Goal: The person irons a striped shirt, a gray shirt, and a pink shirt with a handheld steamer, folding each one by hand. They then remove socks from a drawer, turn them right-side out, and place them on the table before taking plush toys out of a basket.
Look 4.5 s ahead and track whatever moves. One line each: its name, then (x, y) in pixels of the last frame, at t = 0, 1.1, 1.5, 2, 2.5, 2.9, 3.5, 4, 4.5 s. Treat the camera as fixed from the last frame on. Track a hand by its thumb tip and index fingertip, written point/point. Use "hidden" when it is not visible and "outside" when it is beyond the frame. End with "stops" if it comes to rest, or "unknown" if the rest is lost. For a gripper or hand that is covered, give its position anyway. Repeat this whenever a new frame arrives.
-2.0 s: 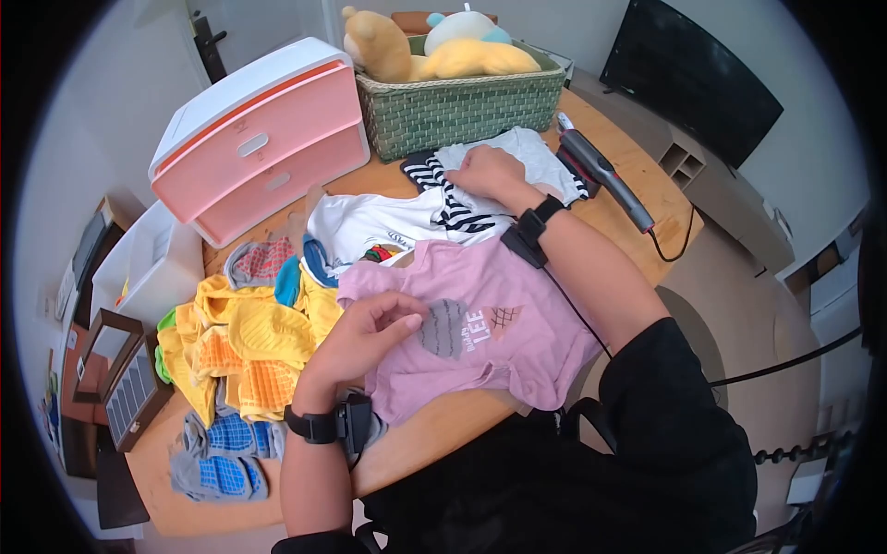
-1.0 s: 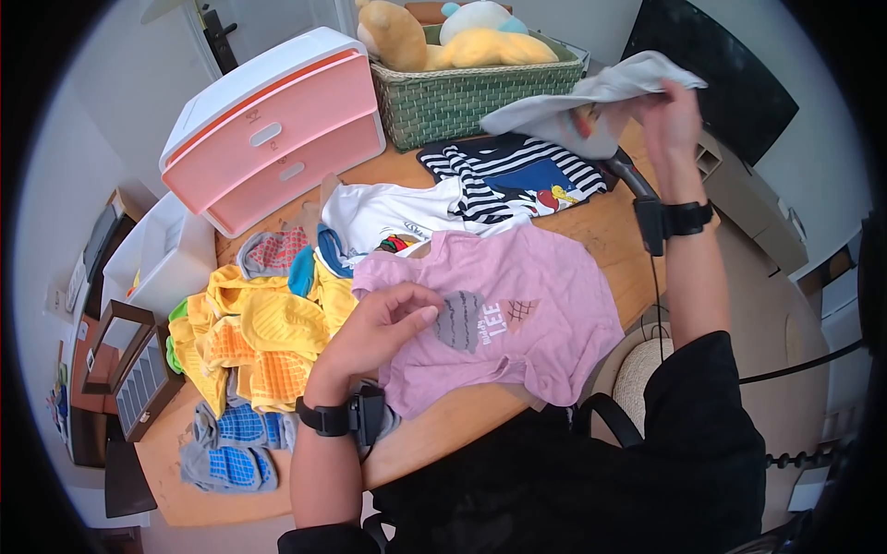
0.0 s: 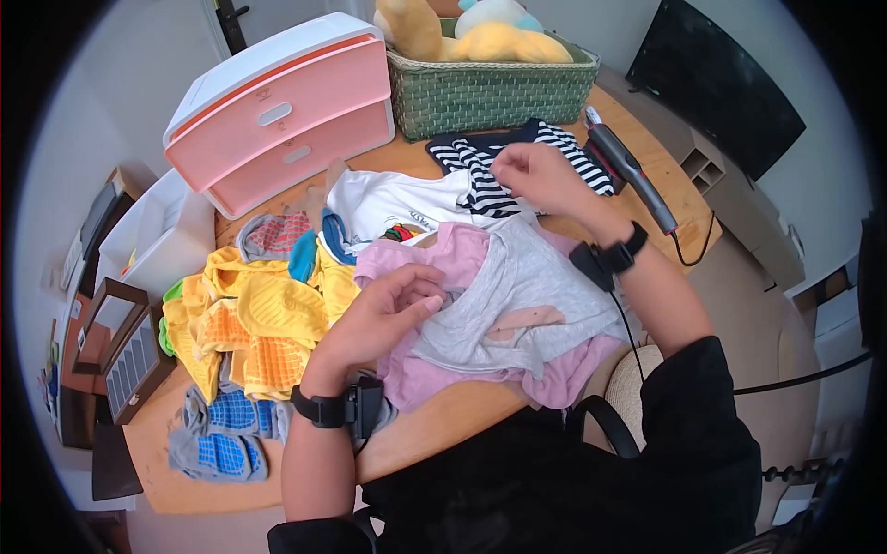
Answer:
black and white striped shirt: (516, 166) (563, 114) (675, 132) (504, 347) (504, 347) (504, 347) (504, 347) (504, 347) (476, 375)
dark shirt with teal lettering: hidden (513, 176) (513, 176) (513, 176) (523, 166) (505, 172) (687, 67) (479, 271) (505, 250)
pink shirt: (443, 298) (443, 298) (443, 298) (443, 298) (443, 298) (443, 298) (443, 298) (443, 298) (369, 252)
left hand: (438, 303)/(445, 283) (437, 307)/(446, 290) (437, 306)/(446, 290) (438, 302)/(445, 288) (437, 304)/(444, 287) (435, 306)/(442, 288) (435, 305)/(443, 287) (465, 358)/(468, 286) (460, 337)/(441, 254)
right hand: (494, 178)/(497, 181) (658, 59)/(647, 53) (768, 69)/(747, 42) (455, 251)/(449, 254) (449, 171)/(469, 142) (488, 124)/(490, 129) (780, 46)/(765, 20) (501, 281)/(475, 237) (534, 369)/(502, 267)

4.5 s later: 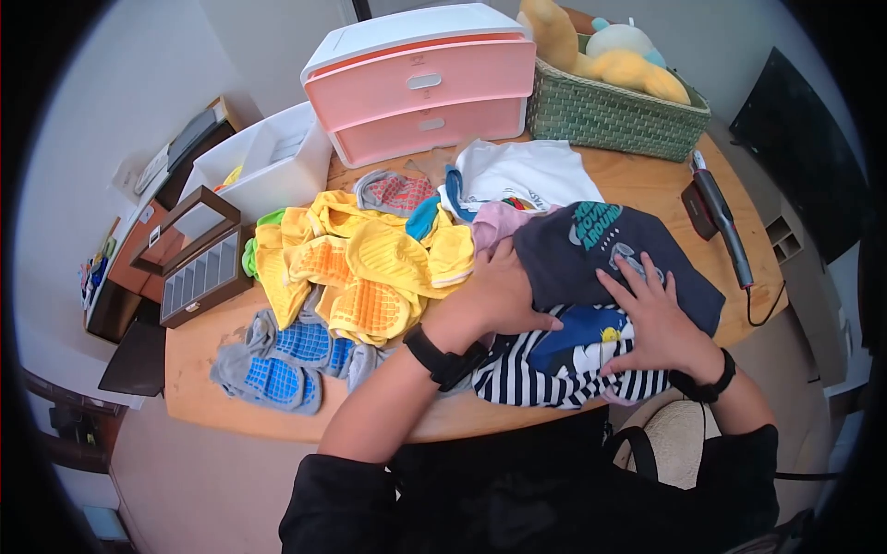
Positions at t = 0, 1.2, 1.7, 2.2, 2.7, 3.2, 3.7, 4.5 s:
black and white striped shirt: (568, 360) (592, 300) stops
dark shirt with teal lettering: (610, 260) (594, 214) (599, 224) stops
yellow plush with blue eyes: (635, 75) (635, 75) (635, 75) (621, 67) (622, 71) (676, 42) (634, 54) (425, 121)
left hand: (551, 328)/(553, 249) (506, 283)/(512, 253) (500, 279)/(507, 250) (499, 281)/(509, 252) (502, 283)/(508, 252) (499, 281)/(509, 252) (492, 254)/(505, 235) (425, 177)/(396, 159)
right hand: (606, 376)/(603, 275) (625, 277)/(603, 229) (588, 267)/(572, 208) (637, 85)/(646, 58) (650, 82)/(655, 72) (704, 53)/(698, 54) (680, 76)/(664, 67) (529, 192)/(530, 138)

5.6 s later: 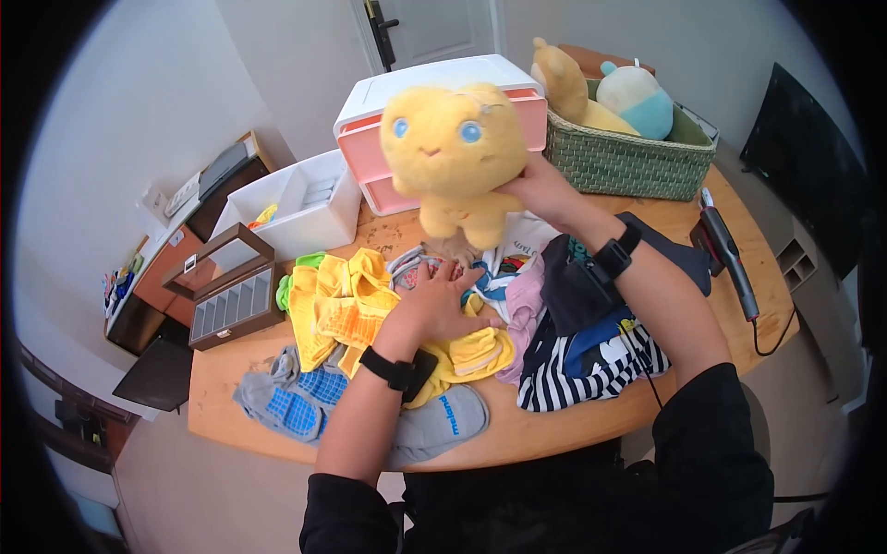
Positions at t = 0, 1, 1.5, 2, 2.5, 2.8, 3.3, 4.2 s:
yellow plush with blue eyes: (455, 159) (411, 203) stops
tan bear plush: (560, 80) (553, 79) (572, 68) (586, 66) (521, 207) stops
yellow triangular plush with green trim: (610, 119) (610, 119) (610, 119) (610, 119) (610, 119) (610, 119) (592, 111) (615, 95)
left hand: (496, 327)/(478, 269) (442, 269)/(428, 280) (422, 254)/(417, 262) (423, 256)/(418, 266) stops
right hand: (483, 188)/(472, 167) (551, 73)/(572, 61) (594, 45)/(602, 45) (636, 28)/(627, 31) (545, 142)/(545, 140) (593, 93)/(604, 89) (608, 138)/(619, 137) (639, 128)/(650, 95)

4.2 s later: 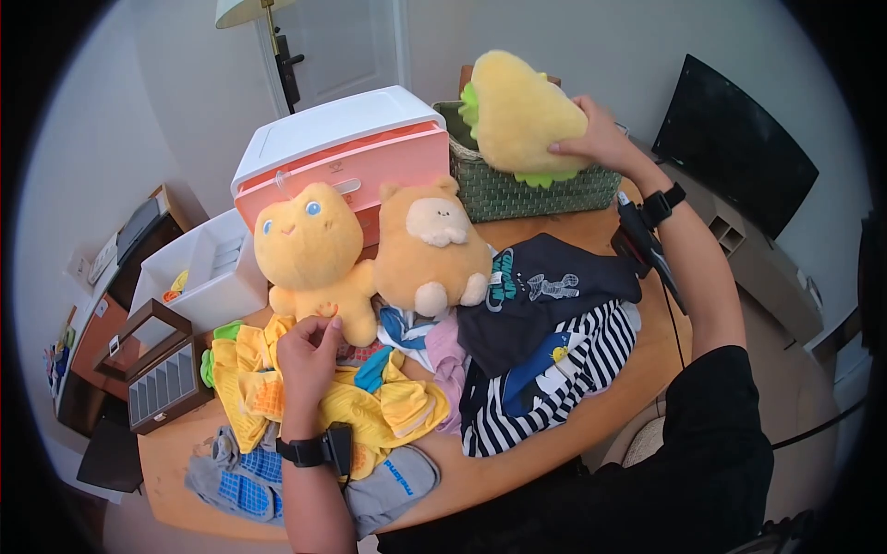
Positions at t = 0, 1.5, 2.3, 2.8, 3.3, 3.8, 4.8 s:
yellow triangular plush with green trim: (524, 119) (524, 211) stops
blue and white plush: hidden (536, 126) (618, 124) (614, 211) stops
handheld steamer: (638, 233) (638, 233) (638, 233) (638, 233) (672, 288) (664, 261) (673, 265)
right hand: (550, 149)/(561, 112) (548, 128)/(556, 103) (635, 116)/(646, 93) (619, 191)/(643, 183) (655, 248)/(653, 222) (666, 269)/(661, 230) (646, 220)/(663, 190)

